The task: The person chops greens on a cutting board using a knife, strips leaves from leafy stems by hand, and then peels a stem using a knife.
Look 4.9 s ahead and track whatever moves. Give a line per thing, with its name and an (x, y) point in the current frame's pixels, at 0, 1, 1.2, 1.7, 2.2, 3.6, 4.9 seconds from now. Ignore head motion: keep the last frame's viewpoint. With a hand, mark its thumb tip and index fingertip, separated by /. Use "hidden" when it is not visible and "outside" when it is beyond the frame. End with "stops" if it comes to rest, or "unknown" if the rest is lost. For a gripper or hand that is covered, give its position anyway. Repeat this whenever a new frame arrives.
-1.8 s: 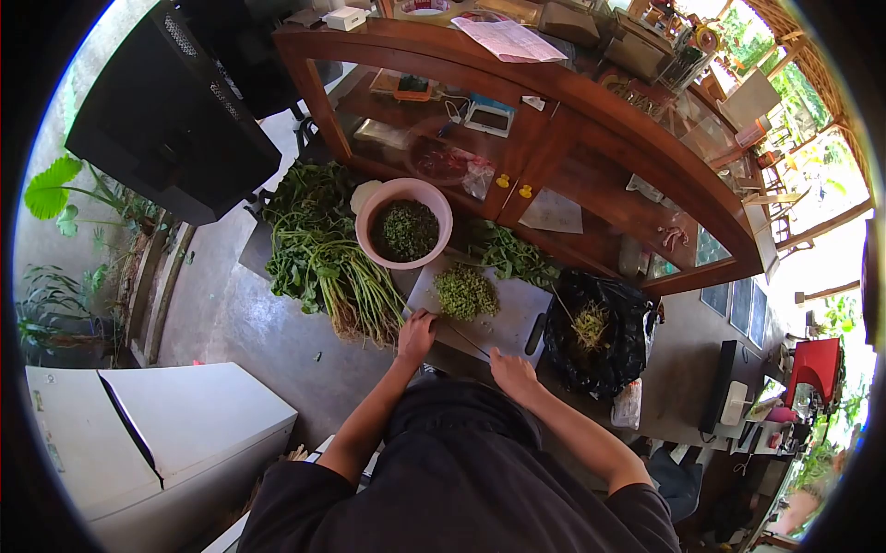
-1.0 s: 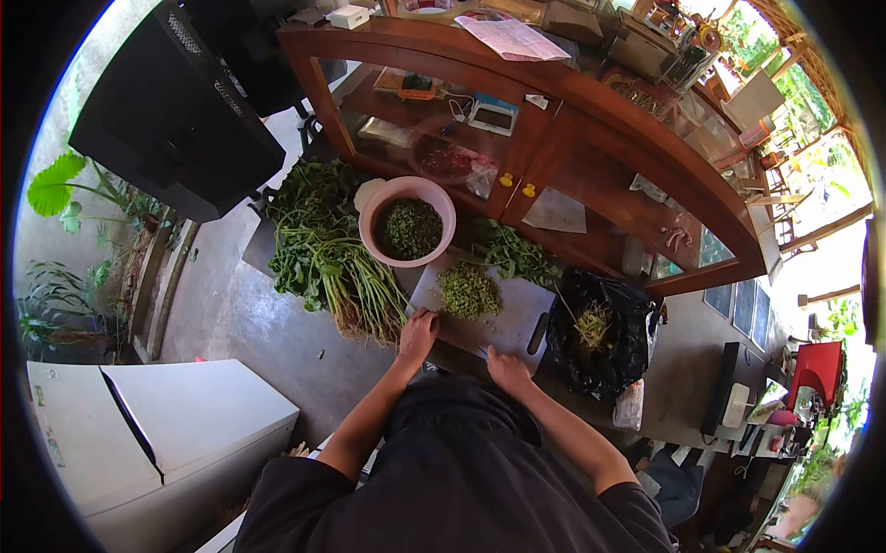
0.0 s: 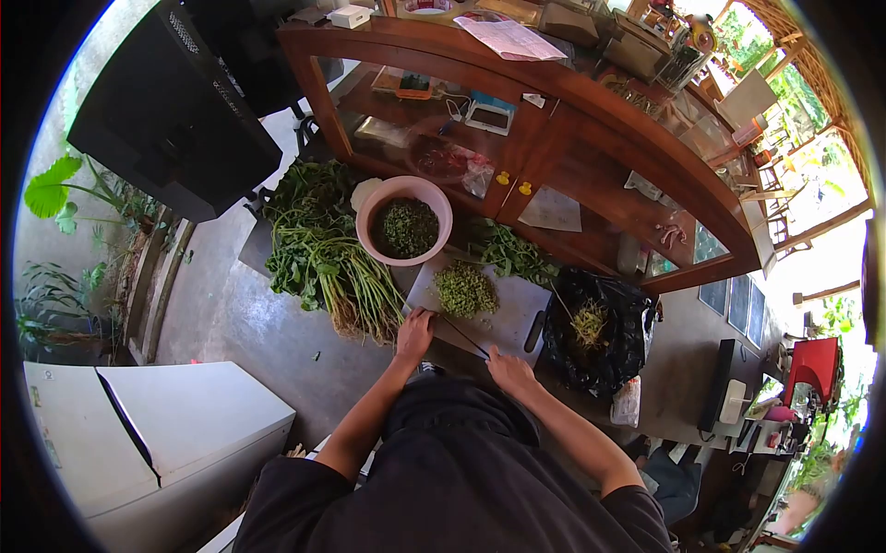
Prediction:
kitchen knife: (471, 341) (463, 336) (470, 343) (462, 335) (468, 334) hidden (509, 317)
left hand: (431, 318)/(433, 311) (435, 318)/(435, 312) (435, 318)/(434, 313) (433, 318)/(433, 312) (427, 316)/(425, 306) (429, 296)/(438, 289) (442, 315)/(440, 313)

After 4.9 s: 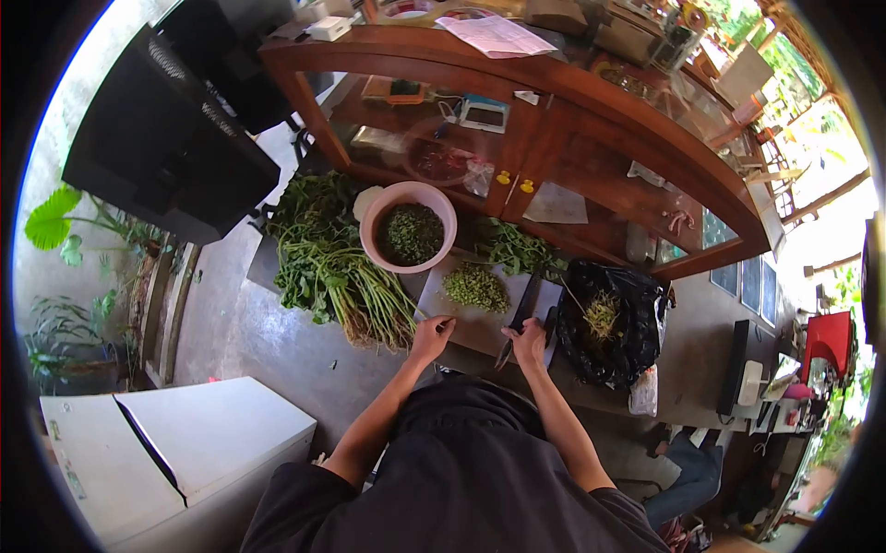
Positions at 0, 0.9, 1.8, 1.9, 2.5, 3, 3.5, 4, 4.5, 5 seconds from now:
kitchen knife: (521, 315) (495, 311) stops
single leafy green stem: hidden hidden hidden hidden hidden hidden hidden (394, 306) (385, 295) (357, 271)
left hand: (454, 319)/(452, 316) (376, 328)/(373, 329) (370, 307)/(372, 310) (365, 305)/(369, 307) (381, 306)/(374, 304) (383, 304)/(371, 305) (390, 304)/(373, 305) stops
right hand: (502, 326)/(524, 323) (383, 317)/(391, 313) (388, 309)/(386, 308) (388, 315)/(388, 315) (404, 312)/(408, 310) (401, 304)/(406, 301) (407, 300)/(411, 300) (393, 305)/(400, 302) (389, 301)/(390, 289) (367, 284)/(364, 267)

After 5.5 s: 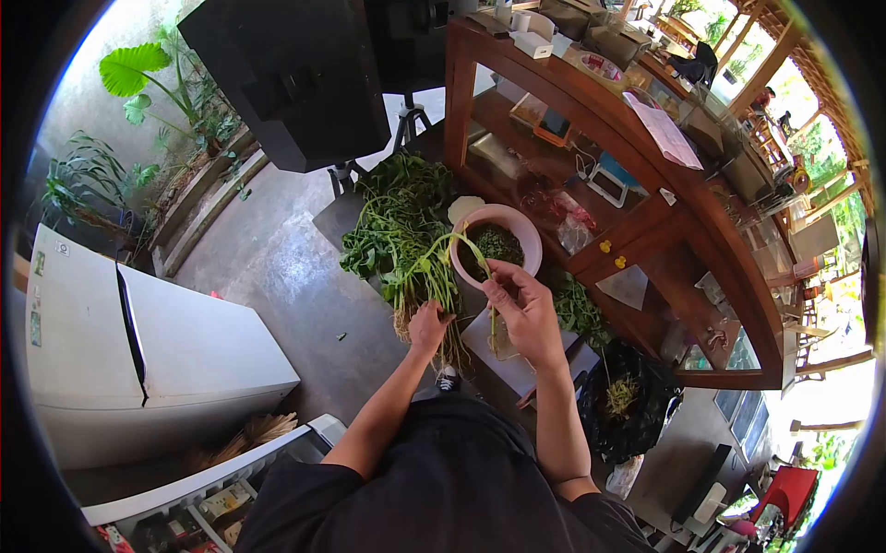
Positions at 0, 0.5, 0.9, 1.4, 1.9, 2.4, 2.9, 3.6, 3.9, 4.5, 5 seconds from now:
single leafy green stem: (479, 257) (521, 270) (520, 316) (525, 321) (525, 325) (519, 325) (514, 325) (521, 330) stops
left hand: (454, 314)/(437, 309) (462, 312)/(448, 317) (483, 306)/(496, 315) (519, 324)/(527, 320) (525, 334)/(527, 332) (519, 329)/(519, 328) (514, 335)/(516, 328) (516, 347)/(516, 337) (517, 344)/(518, 337) (516, 333)/(522, 339) (519, 337)/(524, 344)
right hand: (487, 282)/(485, 263) (525, 308)/(522, 278) (529, 342)/(528, 321) (529, 365)/(524, 352) (530, 355)/(531, 350) (530, 361)/(533, 360) (539, 344)/(534, 343) (530, 342)/(522, 341) (528, 341)/(524, 340) (531, 345)/(533, 343) (532, 350)/(537, 349)

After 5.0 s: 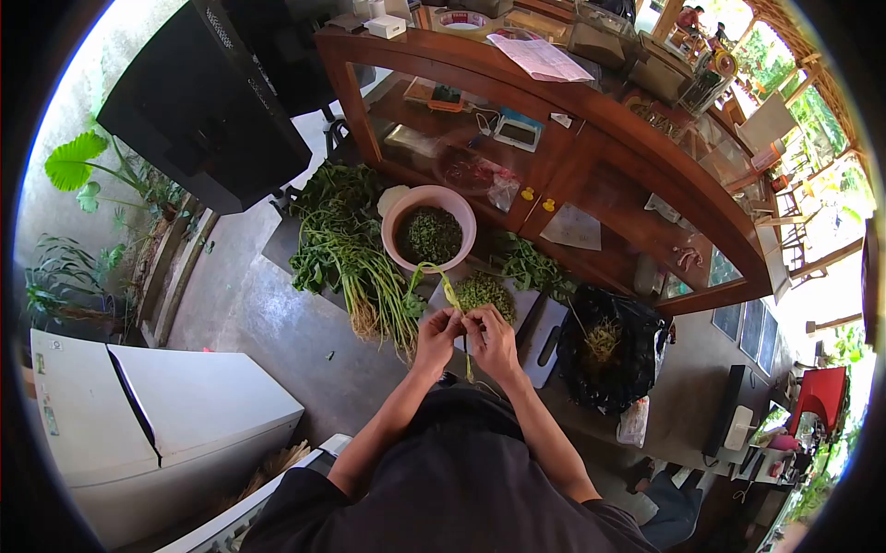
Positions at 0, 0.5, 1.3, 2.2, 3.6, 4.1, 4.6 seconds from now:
single leafy green stem: (455, 303) (476, 299) (525, 317) (518, 316) (461, 323) (463, 325) (471, 324)
left hand: (457, 308)/(464, 314) (474, 307)/(477, 306) (535, 334)/(533, 334) (524, 336)/(524, 329) (459, 323)/(462, 316) (459, 324)/(462, 315) (469, 310)/(472, 302)
right hand: (469, 317)/(473, 315) (489, 313)/(488, 314) (551, 351)/(550, 352) (533, 333)/(525, 338) (465, 339)/(465, 323) (462, 340)/(463, 321) (478, 347)/(481, 314)

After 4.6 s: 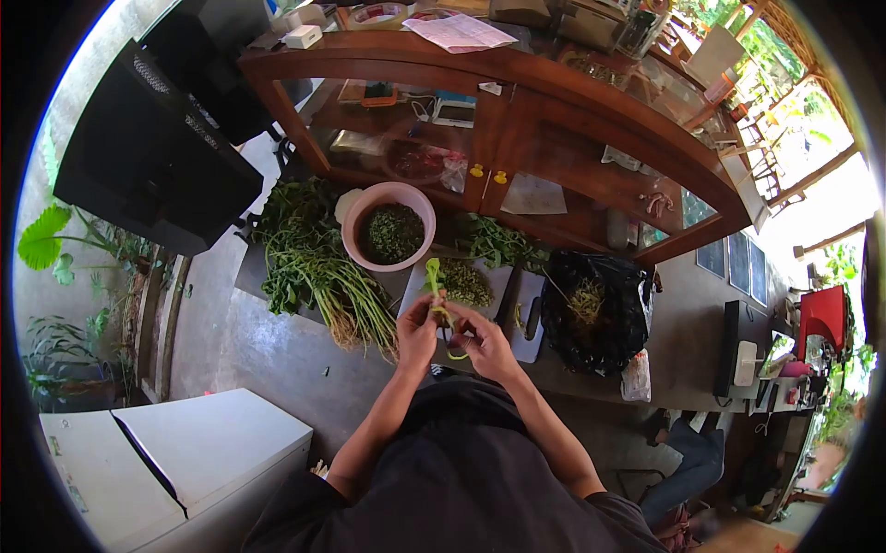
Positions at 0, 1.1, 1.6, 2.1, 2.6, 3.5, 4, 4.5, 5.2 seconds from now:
single leafy green stem: (443, 312) (513, 297) (512, 301) (504, 295) (520, 299) (512, 308) (504, 310) stops
left hand: (438, 299)/(441, 290) (512, 306)/(516, 303) (508, 315)/(510, 313) (497, 286)/(507, 281) (516, 293)/(519, 299) (504, 293)/(512, 297) (494, 291)/(504, 289) (510, 311)/(511, 293) (506, 323)/(511, 296)
right hand: (454, 334)/(450, 301) (539, 320)/(541, 316) (524, 291)/(512, 283) (510, 304)/(505, 297) (530, 304)/(532, 298) (519, 312)/(519, 312) (518, 304)/(515, 305) stops

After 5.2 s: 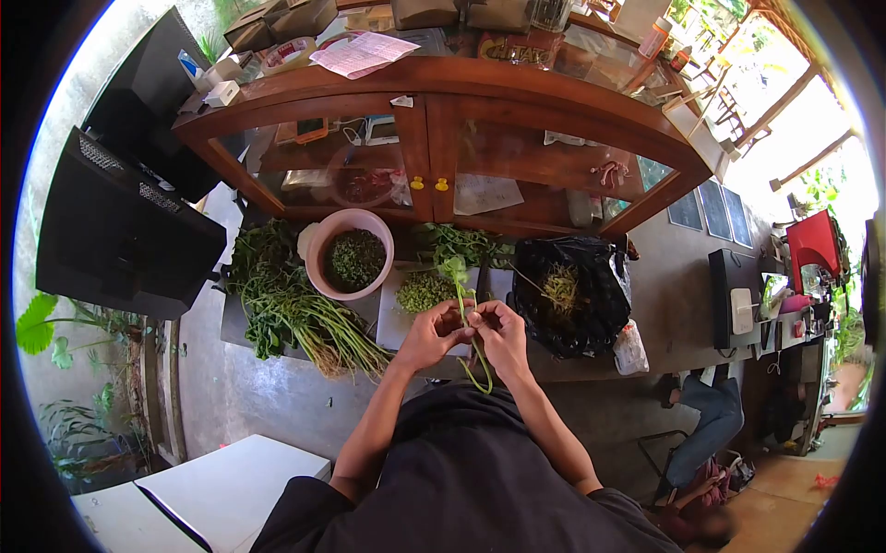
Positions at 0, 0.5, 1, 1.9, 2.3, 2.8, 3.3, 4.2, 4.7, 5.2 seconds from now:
left hand: (471, 329)/(472, 301) (473, 338)/(472, 317) (472, 353)/(478, 333) (454, 298)/(457, 292) (455, 296)/(455, 292) (460, 296)/(462, 297) (460, 305)/(463, 304) (454, 320)/(459, 312) (453, 308)/(454, 303) (456, 309)/(454, 310)

